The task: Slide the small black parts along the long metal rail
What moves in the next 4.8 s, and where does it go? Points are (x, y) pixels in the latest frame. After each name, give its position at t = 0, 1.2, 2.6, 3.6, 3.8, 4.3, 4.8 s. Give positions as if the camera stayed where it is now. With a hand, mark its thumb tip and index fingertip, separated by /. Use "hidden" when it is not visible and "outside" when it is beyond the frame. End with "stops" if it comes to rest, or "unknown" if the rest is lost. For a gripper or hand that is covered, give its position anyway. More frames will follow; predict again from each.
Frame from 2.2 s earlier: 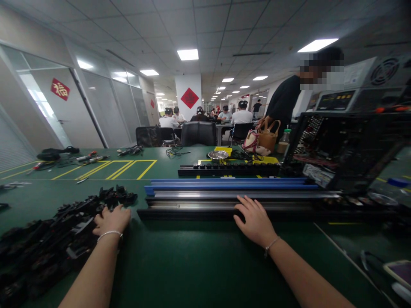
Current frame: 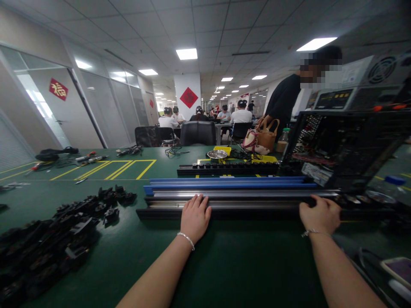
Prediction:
small black plastic slider: (311, 202) (302, 201) (297, 201) (295, 201) (293, 201) (290, 202) (286, 202)
right hand: (306, 202)/(310, 195) (298, 201)/(299, 196) (293, 198)/(290, 197) (289, 198)/(286, 197) (287, 198)/(283, 197) (285, 198)/(281, 197) (281, 198)/(278, 197)

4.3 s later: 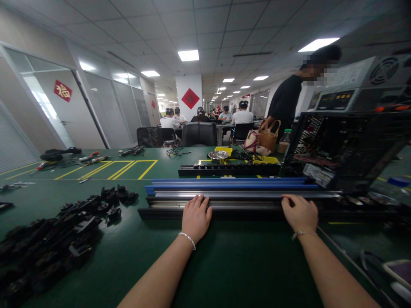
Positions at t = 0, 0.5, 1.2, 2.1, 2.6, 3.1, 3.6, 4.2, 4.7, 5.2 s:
small black plastic slider: (291, 203) (287, 203) (281, 202) (278, 202) (276, 203) (273, 203) (270, 203) stops
right hand: (285, 199)/(282, 198) (282, 199)/(279, 198) (275, 198)/(272, 198) (273, 199)/(270, 198) (270, 199)/(267, 198) (268, 200)/(265, 198) (265, 200)/(262, 197) (263, 200)/(259, 197) stops

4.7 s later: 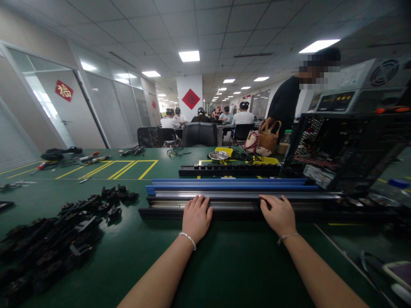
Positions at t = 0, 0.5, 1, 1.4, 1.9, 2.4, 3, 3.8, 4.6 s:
small black plastic slider: (268, 204) (268, 205) (265, 204) (263, 204) (260, 204) (258, 204) (256, 204) (254, 204) (251, 204)
right hand: (262, 201)/(259, 197) (262, 201)/(258, 197) (260, 200)/(257, 197) (257, 201)/(254, 198) (257, 201)/(253, 197) (257, 202)/(253, 197) (257, 202)/(253, 197) (254, 203)/(250, 197) (250, 204)/(247, 197)

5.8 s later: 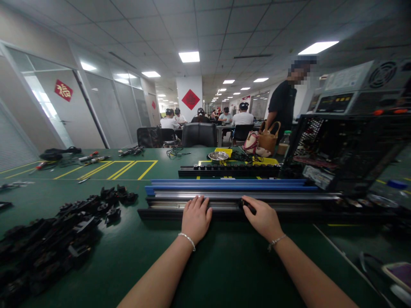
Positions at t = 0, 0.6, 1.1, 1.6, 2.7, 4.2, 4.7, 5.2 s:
small black plastic slider: (245, 204) (240, 204) (234, 205) (231, 205) (223, 204) (218, 202) (214, 202) (213, 202)
right hand: (246, 205)/(242, 198) (242, 208)/(239, 199) (237, 211)/(231, 200) (235, 214)/(228, 200) (231, 220)/(227, 202) (226, 225)/(221, 205) (226, 224)/(218, 207) (233, 219)/(225, 203)

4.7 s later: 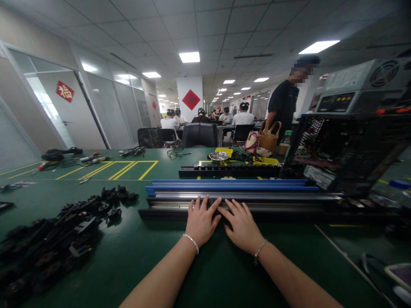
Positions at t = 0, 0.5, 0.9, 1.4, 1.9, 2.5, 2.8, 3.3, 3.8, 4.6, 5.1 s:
small black plastic slider: (215, 203) (213, 203) (212, 203) (208, 202) (207, 202) (201, 202) (199, 202) (196, 202) (193, 202) (189, 202) (188, 202)
left hand: (219, 215)/(220, 198) (222, 218)/(222, 201) (221, 218)/(219, 203) (219, 217)/(215, 203) (221, 215)/(214, 200) (216, 213)/(207, 200) (215, 212)/(205, 200) unknown
right hand: (227, 225)/(218, 208) (233, 220)/(226, 204) (234, 220)/(227, 209) (234, 220)/(229, 212) stops

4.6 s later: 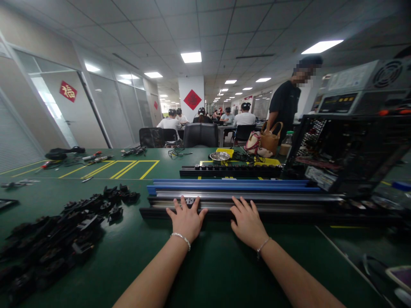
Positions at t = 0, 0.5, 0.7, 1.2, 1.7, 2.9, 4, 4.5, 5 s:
small black plastic slider: (190, 201) (188, 201) (188, 201) (186, 201) (184, 201) (181, 201) (176, 200) stops

